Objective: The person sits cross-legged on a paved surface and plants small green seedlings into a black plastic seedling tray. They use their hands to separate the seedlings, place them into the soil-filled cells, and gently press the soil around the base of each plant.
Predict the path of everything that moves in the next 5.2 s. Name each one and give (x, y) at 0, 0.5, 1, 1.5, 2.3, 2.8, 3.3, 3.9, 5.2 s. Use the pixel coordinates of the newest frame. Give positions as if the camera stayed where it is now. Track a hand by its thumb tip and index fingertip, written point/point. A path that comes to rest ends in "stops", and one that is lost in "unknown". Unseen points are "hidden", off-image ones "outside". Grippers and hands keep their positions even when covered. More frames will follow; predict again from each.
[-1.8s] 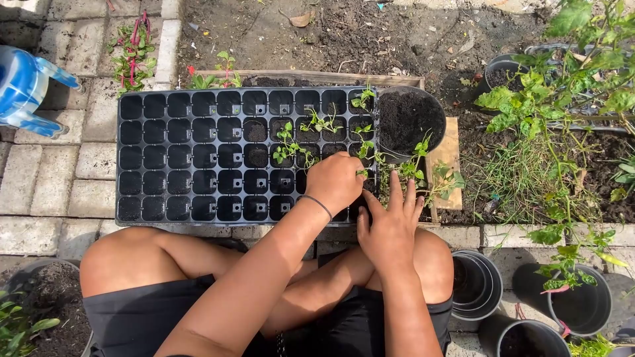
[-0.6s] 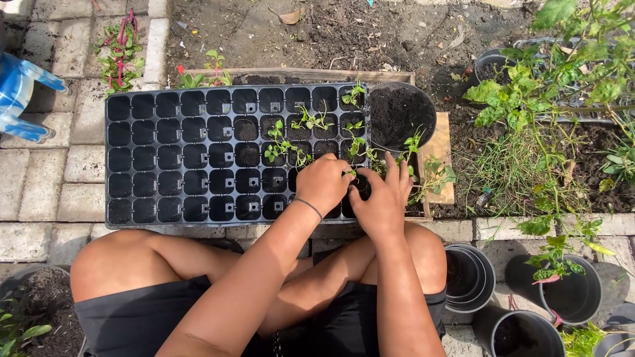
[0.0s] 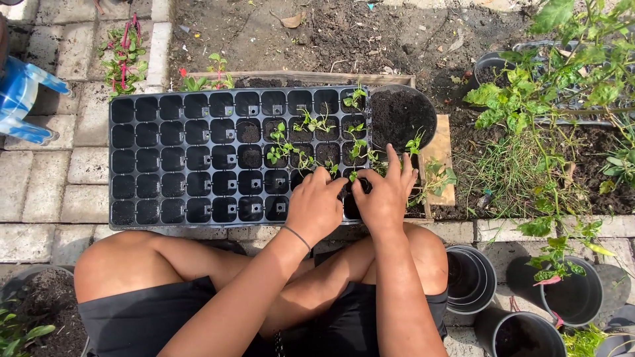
left hand: (335, 196)/(343, 181) (345, 210)/(346, 183) (340, 207)/(346, 176) (341, 205)/(348, 179) (343, 201)/(347, 188) (344, 203)/(350, 192) (341, 201)/(347, 182) (343, 198)/(352, 181) (347, 219)/(358, 208)
right hand: (357, 185)/(359, 178) (360, 187)/(363, 179) (368, 189)/(365, 177) (367, 194)/(360, 181) (369, 190)/(360, 181) (371, 189)/(360, 182) (369, 188)/(356, 178) (391, 182)/(382, 169) (377, 207)/(376, 201)

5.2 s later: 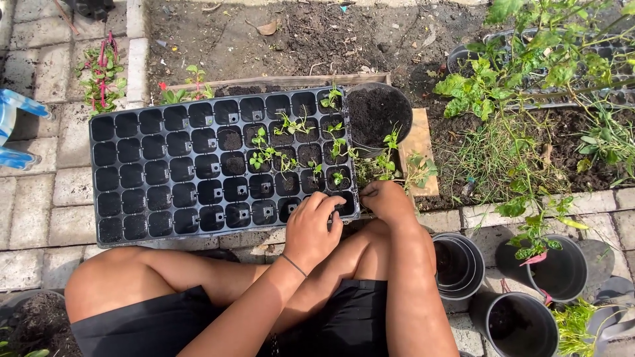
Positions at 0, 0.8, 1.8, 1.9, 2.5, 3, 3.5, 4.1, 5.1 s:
left hand: (334, 215)/(343, 203) (376, 196)/(373, 181) (383, 180)/(383, 170) (383, 191)/(386, 177) (376, 204)/(378, 197) (382, 187)/(369, 159) (379, 184)/(379, 178) (365, 179)/(361, 175) (349, 184)/(352, 174)
right hand: (365, 203)/(364, 197) (382, 179)/(383, 164) (396, 176)/(398, 163) (398, 186)/(397, 181) (405, 178)/(407, 176) (411, 166)/(411, 162) (409, 169)/(409, 159) (388, 174)/(382, 165) (374, 178)/(376, 173)

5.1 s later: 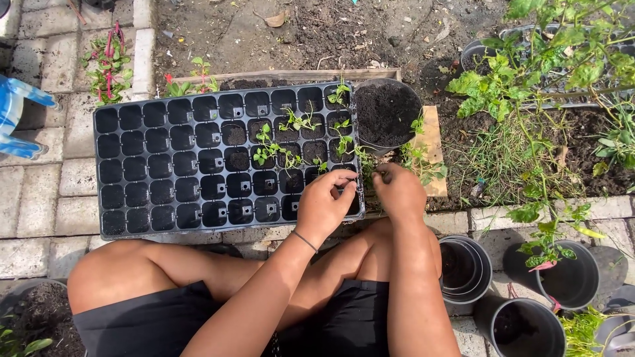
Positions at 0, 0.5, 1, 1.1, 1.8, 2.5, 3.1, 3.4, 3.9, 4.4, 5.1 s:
small green seedling: hidden hidden hidden hidden (389, 157) (366, 171) (366, 173) (368, 177) (366, 177) (369, 178) (355, 184)
left hand: (350, 186)/(354, 176) (373, 183)/(384, 181) (356, 193)/(365, 184) (356, 193)/(366, 183) (355, 190)/(364, 179) (367, 179)/(363, 170) (366, 183)/(361, 180) (363, 188)/(359, 175) (364, 186)/(356, 172) (365, 188)/(357, 175) (360, 180)/(353, 167)
right hand: (377, 179)/(379, 174) (418, 172)/(417, 171) (389, 184)/(383, 176) (383, 182)/(381, 176) (396, 168)/(394, 161) (371, 185)/(373, 175) (372, 182)/(370, 167) (371, 184)/(372, 178) (372, 182)/(372, 177) (375, 183)/(372, 184) (398, 171)/(397, 170)

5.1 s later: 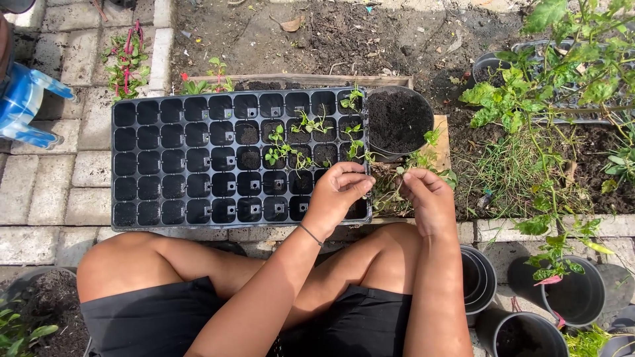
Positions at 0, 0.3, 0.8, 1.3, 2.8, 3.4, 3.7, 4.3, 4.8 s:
small green seedling: (365, 186) (352, 199) (330, 205) (303, 211) (296, 191) (294, 195) (294, 196) (303, 192) (287, 190)
tangled bunch of seedlings: (421, 167) (403, 181) stops
handful of dark soil: hidden hidden hidden hidden hidden (403, 132) (405, 134) (389, 136) (315, 190)
left hand: (370, 183)/(363, 170) (362, 183)/(358, 172) (348, 213)/(345, 190) (317, 216)/(316, 207) (295, 208)/(294, 184) (299, 208)/(298, 185) (299, 208)/(300, 185) (303, 208)/(303, 185) (290, 203)/(286, 181)
right hand: (408, 176)/(407, 176) (396, 172)/(397, 158) (354, 209)/(351, 206) (323, 218)/(319, 216) (386, 144)/(387, 132) (390, 112)/(397, 116) (394, 116)/(401, 118) (388, 120)/(381, 122) (309, 199)/(311, 183)

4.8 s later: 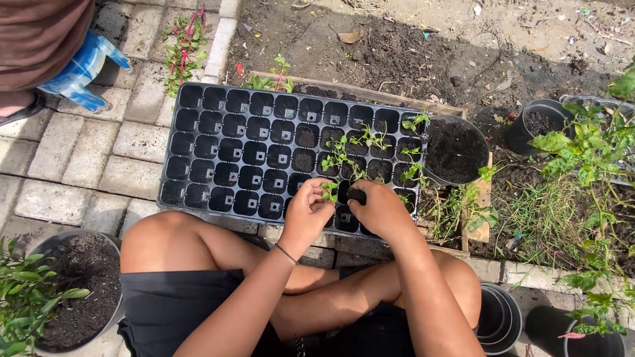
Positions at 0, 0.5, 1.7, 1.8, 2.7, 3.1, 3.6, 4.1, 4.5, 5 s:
small green seedling: (329, 191) (328, 190) (331, 185) (326, 182) (347, 191) (357, 195) (362, 193) stops
left hand: (330, 205)/(329, 183) (329, 204)/(327, 181) (330, 194)/(327, 175) (328, 193)/(323, 175) (341, 200)/(339, 186) (342, 200)/(344, 188) (328, 213)/(344, 197) (320, 212)/(330, 205) (321, 213)/(338, 198) (340, 209)/(345, 197)
right hand: (352, 204)/(353, 189) (352, 204)/(349, 188) (431, 181)/(427, 165) (381, 203)/(373, 193) (350, 214)/(352, 193) (355, 200)/(356, 195) (360, 199)/(362, 193) stops

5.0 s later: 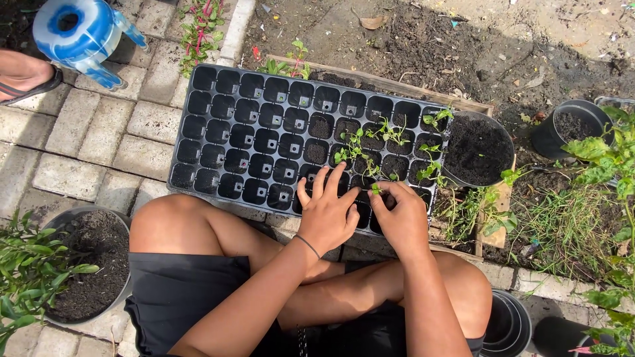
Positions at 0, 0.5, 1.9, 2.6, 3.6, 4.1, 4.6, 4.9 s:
small green seedling: (375, 188) (376, 188) (360, 188) stops
left hand: (352, 205)/(357, 192) (355, 205)/(355, 192) (337, 208)/(353, 184) (340, 212)/(353, 194) (341, 210)/(352, 193) (358, 193)/(356, 183) (352, 189)/(351, 184) (354, 189)/(351, 186)
right hand: (373, 195)/(374, 188) (376, 192)/(376, 187) (366, 197)/(364, 189) (366, 196)/(366, 188) (367, 195)/(366, 186) (381, 205)/(372, 197) (377, 213)/(365, 196) (377, 211)/(362, 195)

